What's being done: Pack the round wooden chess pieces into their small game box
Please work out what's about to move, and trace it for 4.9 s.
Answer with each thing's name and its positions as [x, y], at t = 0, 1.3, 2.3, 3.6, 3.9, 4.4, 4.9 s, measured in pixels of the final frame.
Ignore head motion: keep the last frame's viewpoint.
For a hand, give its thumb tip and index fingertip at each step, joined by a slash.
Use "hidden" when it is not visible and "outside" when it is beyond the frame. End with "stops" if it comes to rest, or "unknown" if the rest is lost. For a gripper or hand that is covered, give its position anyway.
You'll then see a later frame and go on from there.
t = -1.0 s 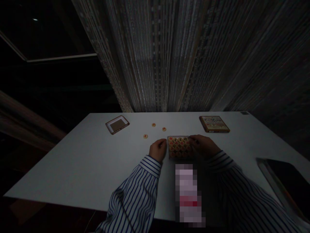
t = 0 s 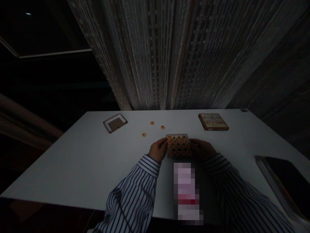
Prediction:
left hand: [166, 143]/[168, 138] [167, 144]/[168, 139] [166, 145]/[168, 139] [163, 140]/[164, 140] [159, 138]/[160, 138] [149, 138]/[150, 140] [140, 137]/[139, 132]

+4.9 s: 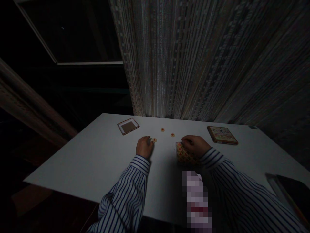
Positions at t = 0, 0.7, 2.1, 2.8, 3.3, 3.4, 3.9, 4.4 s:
round wooden chess piece: [155, 140] [155, 140] [161, 140] [181, 144] [187, 143] [187, 143] [187, 140] [188, 138]
left hand: [152, 142]/[151, 137] [151, 145]/[154, 140] [159, 140]/[160, 139] [181, 144]/[179, 142] [188, 144]/[186, 142] [188, 144]/[186, 141] [176, 142]/[176, 141] [177, 148]/[178, 144]
right hand: [184, 142]/[181, 141] [157, 143]/[157, 140] [162, 143]/[160, 139] [181, 146]/[179, 142] [188, 147]/[185, 142] [188, 146]/[185, 142] [188, 143]/[186, 139] [188, 141]/[187, 137]

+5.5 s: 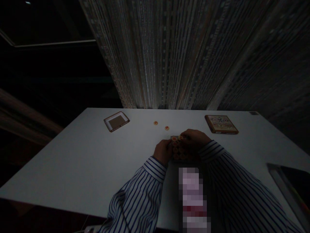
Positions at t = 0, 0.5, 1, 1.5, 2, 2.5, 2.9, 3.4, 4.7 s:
left hand: [172, 145]/[174, 140] [172, 145]/[173, 140] [171, 145]/[173, 140] [172, 145]/[173, 140] [172, 145]/[174, 140] [171, 146]/[174, 140] [172, 145]/[174, 139] [174, 145]/[174, 140] [154, 137]/[155, 137]
right hand: [182, 139]/[181, 137] [182, 139]/[181, 139] [182, 139]/[181, 138] [182, 140]/[180, 138] [182, 140]/[179, 139] [182, 140]/[179, 138] [182, 140]/[179, 138] [182, 141]/[178, 138] [198, 147]/[195, 143]

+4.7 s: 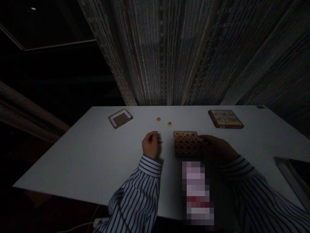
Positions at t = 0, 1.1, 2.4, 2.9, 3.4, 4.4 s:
left hand: [157, 132]/[158, 133] [172, 143]/[174, 139] [175, 146]/[178, 143] stops
right hand: [201, 141]/[198, 138] [201, 144]/[198, 142] [199, 145]/[196, 144] [199, 143]/[197, 142] [199, 140]/[196, 138] [200, 144]/[197, 141]

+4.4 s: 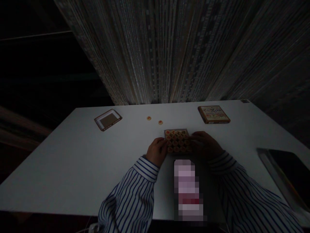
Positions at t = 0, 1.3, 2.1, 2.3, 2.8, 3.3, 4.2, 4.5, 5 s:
left hand: [166, 145]/[168, 141] [166, 145]/[168, 141] [166, 145]/[168, 142] [165, 145]/[168, 141] [164, 144]/[167, 141] [154, 143]/[155, 143] [147, 125]/[145, 121] [148, 123]/[146, 120] [150, 121]/[148, 119]
right hand: [191, 142]/[188, 139] [192, 141]/[189, 138] [191, 141]/[187, 138] [191, 141]/[187, 138] [194, 140]/[190, 137] [196, 134]/[192, 134] [164, 118]/[162, 119] [159, 118]/[158, 119] [155, 118]/[154, 119]

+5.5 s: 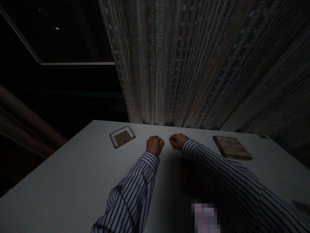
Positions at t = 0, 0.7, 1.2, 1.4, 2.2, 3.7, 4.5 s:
round wooden chess piece: [162, 142] [164, 140] [169, 146] [173, 150] [190, 158] [193, 159] [193, 160]
left hand: [163, 143]/[162, 140] [165, 142]/[164, 138] [171, 149]/[169, 144] [175, 153]/[173, 148] [191, 161]/[189, 154] [191, 166]/[189, 158] [191, 164]/[190, 160]
right hand: [171, 142]/[169, 141] [177, 141]/[173, 140] [188, 147]/[183, 144] [192, 152]/[187, 148] [204, 157]/[199, 153] [196, 159]/[193, 159] [196, 163]/[192, 161]

